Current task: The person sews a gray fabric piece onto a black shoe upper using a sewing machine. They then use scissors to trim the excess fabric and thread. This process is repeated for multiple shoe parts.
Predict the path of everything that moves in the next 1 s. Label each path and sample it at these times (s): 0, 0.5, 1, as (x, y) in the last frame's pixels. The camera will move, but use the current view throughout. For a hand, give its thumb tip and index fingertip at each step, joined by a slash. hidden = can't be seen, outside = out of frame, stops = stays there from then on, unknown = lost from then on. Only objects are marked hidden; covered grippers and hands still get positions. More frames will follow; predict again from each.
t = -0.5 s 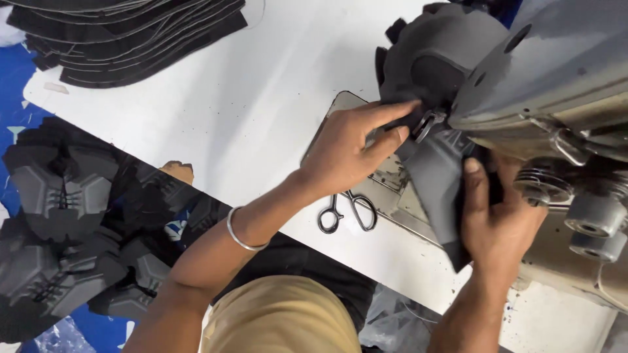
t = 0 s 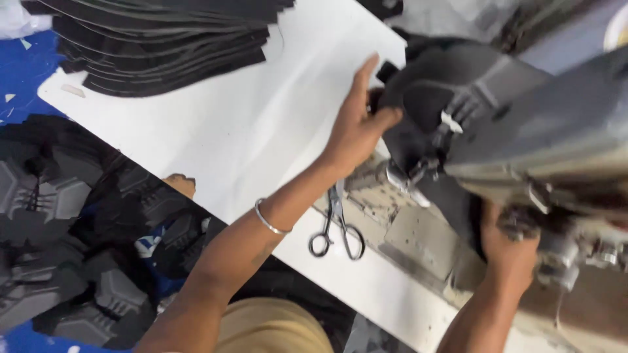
black and gray shoe upper: (444, 127) (447, 114) (447, 109)
left hand: (394, 110)/(371, 52) (395, 111)/(396, 89) (392, 89)/(390, 87)
right hand: (493, 200)/(513, 197) (362, 261)/(375, 253) (360, 256)/(376, 245)

